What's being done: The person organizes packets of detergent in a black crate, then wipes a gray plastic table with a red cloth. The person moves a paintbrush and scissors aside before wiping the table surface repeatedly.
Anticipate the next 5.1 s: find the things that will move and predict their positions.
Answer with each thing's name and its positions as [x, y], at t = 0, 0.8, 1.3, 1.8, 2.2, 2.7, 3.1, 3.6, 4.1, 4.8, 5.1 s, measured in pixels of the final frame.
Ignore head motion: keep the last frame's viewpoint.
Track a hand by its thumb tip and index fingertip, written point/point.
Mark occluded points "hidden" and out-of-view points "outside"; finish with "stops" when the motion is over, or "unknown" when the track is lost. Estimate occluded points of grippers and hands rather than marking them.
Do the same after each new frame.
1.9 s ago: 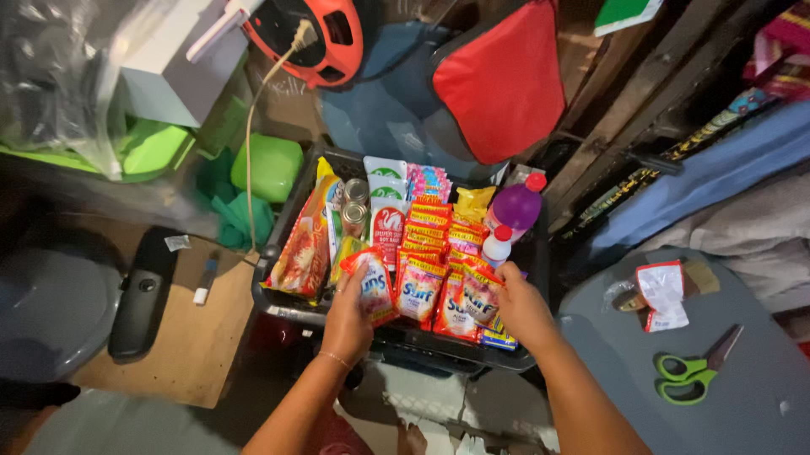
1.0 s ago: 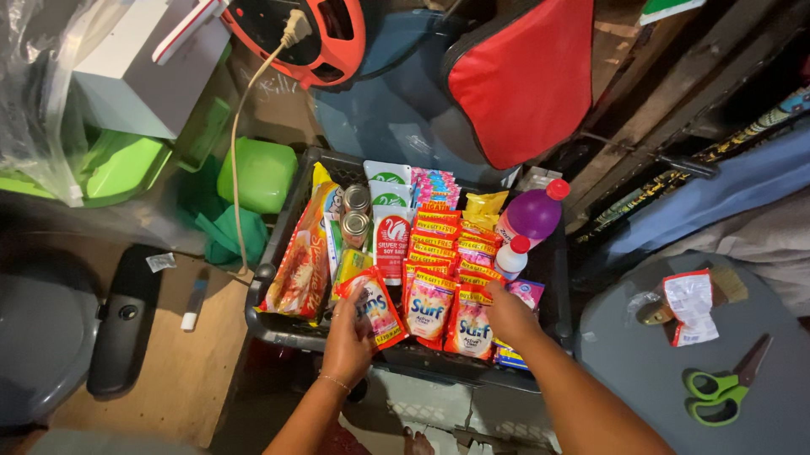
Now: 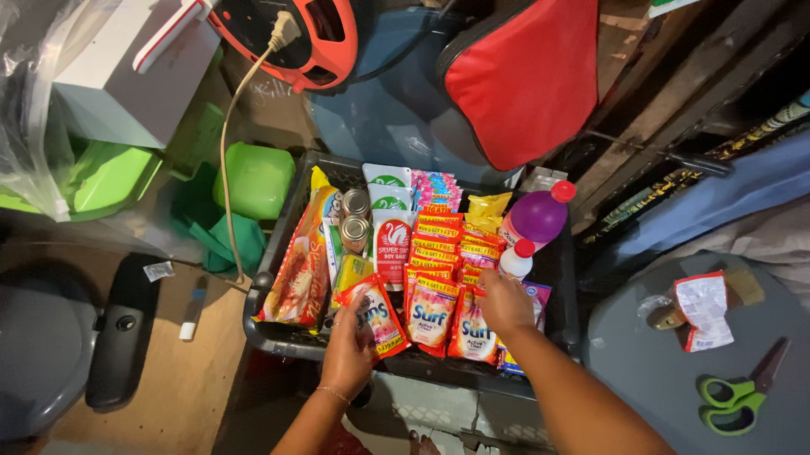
red Surf detergent packet: [376, 315] [378, 315] [425, 318] [428, 315] [430, 304] [455, 303] [453, 313] [432, 315] [431, 316] stops
left hand: [361, 342]/[366, 290] [367, 342]/[368, 291] [413, 336]/[421, 309] [414, 346]/[424, 325] [419, 325]/[425, 301] [425, 318]/[402, 266] [438, 314]/[432, 307] [420, 319]/[418, 310] [423, 301]/[408, 304] [411, 316]/[402, 278] [435, 343]/[437, 309]
right hand: [478, 302]/[485, 285] [478, 340]/[472, 317] [481, 357]/[471, 337] [480, 360]/[475, 335] [466, 338]/[473, 319] [465, 298]/[469, 286] [459, 295]/[456, 280] [481, 352]/[482, 336] [483, 360]/[480, 340] [466, 363]/[480, 325] [465, 365]/[481, 329]

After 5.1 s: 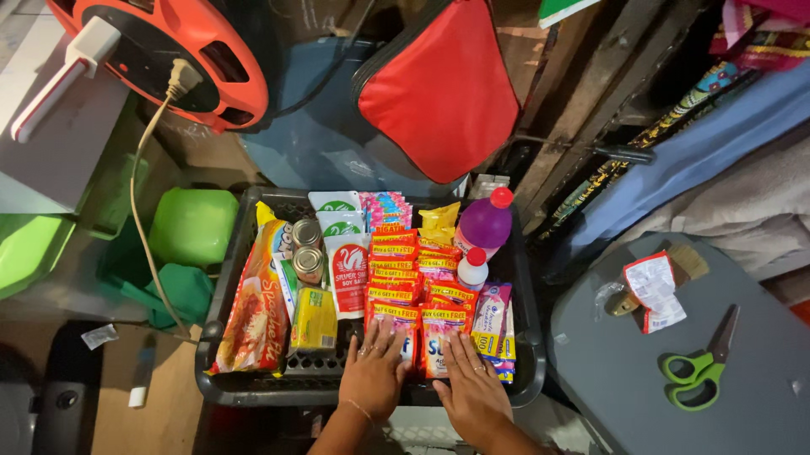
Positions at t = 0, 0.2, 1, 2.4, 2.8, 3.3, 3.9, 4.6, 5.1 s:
left hand: [404, 364]/[403, 329] [405, 368]/[399, 330] [416, 383]/[408, 339] [489, 370]/[512, 333] [504, 356]/[505, 334] [496, 315]/[502, 294] [497, 364]/[500, 323] [531, 374]/[533, 319] [589, 393]/[605, 340]
right hand: [436, 382]/[448, 343] [437, 381]/[451, 342] [481, 379]/[490, 348] [579, 382]/[603, 342] [580, 381]/[605, 341] [582, 378]/[603, 338] [578, 377]/[605, 341] [605, 395]/[652, 369] outside/[789, 450]

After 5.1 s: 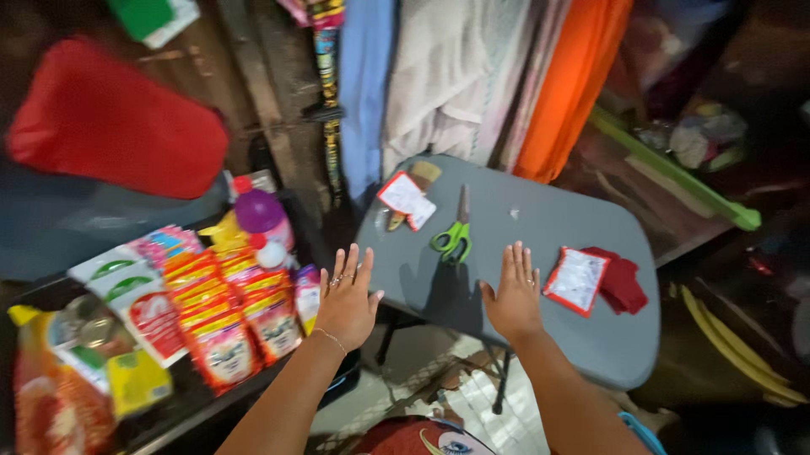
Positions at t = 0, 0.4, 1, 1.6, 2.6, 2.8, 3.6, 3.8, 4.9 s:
red Surf detergent packet: [576, 279] [574, 278] [566, 258] [548, 242] [410, 250] [371, 266] [254, 327] [248, 340] [279, 329]
left hand: [378, 294]/[367, 250] [461, 278]/[460, 235] [468, 279]/[464, 235] [464, 287]/[458, 240] [337, 341]/[294, 311] [294, 370]/[245, 343] [197, 437]/[139, 414] [196, 439]/[140, 416] [206, 425]/[158, 400]
right hand: [484, 283]/[511, 248] [569, 310]/[565, 274] [558, 284]/[555, 260] [554, 235]/[556, 235] [420, 226]/[411, 212] [380, 244]/[368, 229] [255, 311]/[250, 310] [243, 326]/[236, 326] [229, 349]/[198, 333]

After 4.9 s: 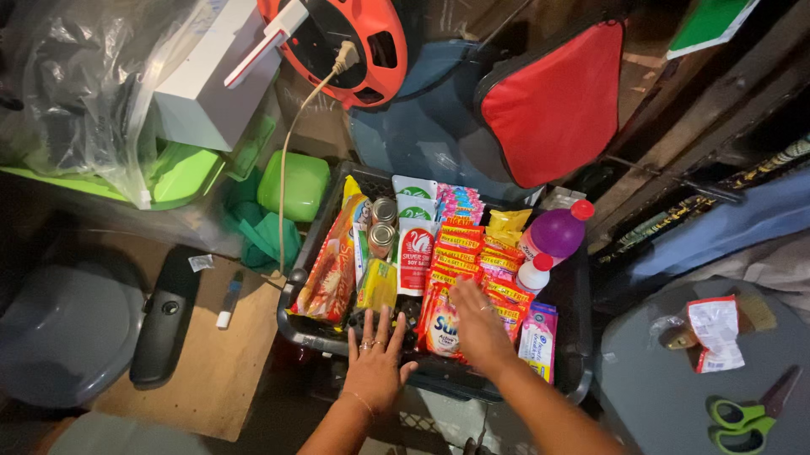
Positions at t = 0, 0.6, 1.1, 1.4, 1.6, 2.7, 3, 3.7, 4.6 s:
red Surf detergent packet: [715, 334] [715, 334] [715, 334] [715, 334] [715, 334] [723, 331] [702, 323] [724, 340] [782, 366]
clear plastic scrap: hidden hidden hidden hidden hidden [716, 353] [716, 353] [716, 353] outside
left hand: [413, 365]/[399, 314] [416, 362]/[400, 316] [426, 361]/[416, 310] [475, 360]/[464, 304] [503, 365]/[496, 307] [704, 373]/[726, 311] [701, 367]/[718, 305] [691, 361]/[704, 302] [787, 375]/[805, 323]
right hand: [465, 322]/[453, 287] [444, 348]/[438, 306] [477, 343]/[481, 297] [533, 352]/[552, 305] [569, 366]/[596, 319] [755, 378]/[797, 338] [718, 378]/[721, 342] [716, 350]/[730, 323] outside

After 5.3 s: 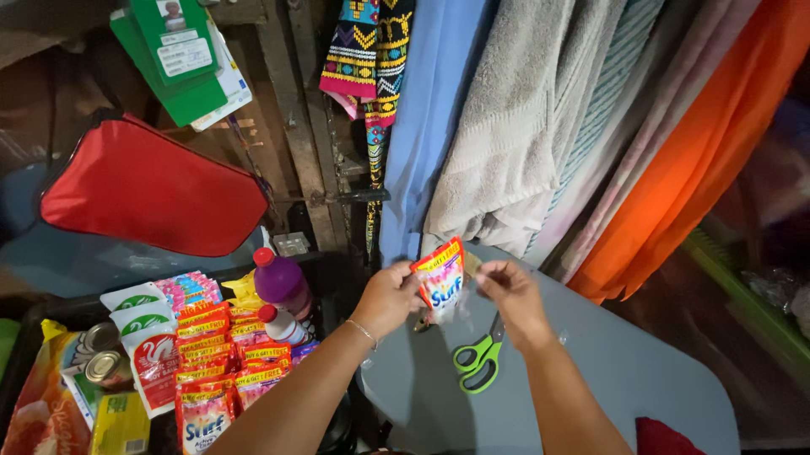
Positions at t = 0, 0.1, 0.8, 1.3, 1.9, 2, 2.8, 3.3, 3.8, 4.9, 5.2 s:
red Surf detergent packet: [440, 278] [441, 274] [406, 269] [328, 318] [243, 385] [248, 398] [261, 405] [260, 388] stops
clear plastic scrap: [466, 301] [470, 300] [486, 304] [444, 305] [369, 337] [366, 346] [409, 388] [429, 390] hidden [521, 352] [526, 360]
left hand: [424, 274]/[431, 276] [421, 272]/[429, 274] [379, 262]/[392, 263] [305, 315]/[309, 320] [215, 383]/[215, 382] [220, 388]/[220, 391] [239, 404]/[231, 387] [256, 437]/[260, 410] [298, 416]/[294, 369] [412, 376]/[390, 336] [433, 365]/[418, 324]
right hand: [478, 275]/[480, 268] [476, 286]/[472, 285] [488, 303]/[490, 300] [450, 305]/[458, 296] [374, 315]/[374, 308] [374, 325]/[375, 318] [427, 376]/[433, 368] [450, 376]/[453, 370] [490, 380]/[489, 375] [522, 356]/[523, 339] [488, 362]/[491, 345]

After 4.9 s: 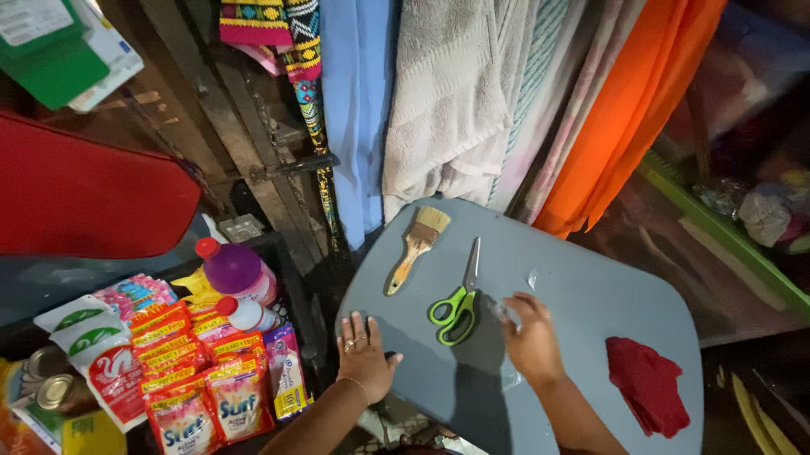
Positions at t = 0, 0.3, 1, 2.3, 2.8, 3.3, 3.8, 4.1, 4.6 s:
wooden-handled paintbrush: [419, 241] [419, 241] [427, 243] [284, 330] outside outside outside outside outside
green-handled scissors: [462, 298] [462, 298] [476, 290] [374, 346] outside outside outside outside outside
left hand: [398, 354]/[371, 316] [419, 339]/[399, 300] [410, 292]/[403, 275] [287, 422]/[270, 400] outside outside outside outside outside
right hand: [507, 317]/[506, 301] [473, 327]/[475, 311] [477, 334]/[461, 300] [365, 394]/[373, 354] outside outside outside outside outside

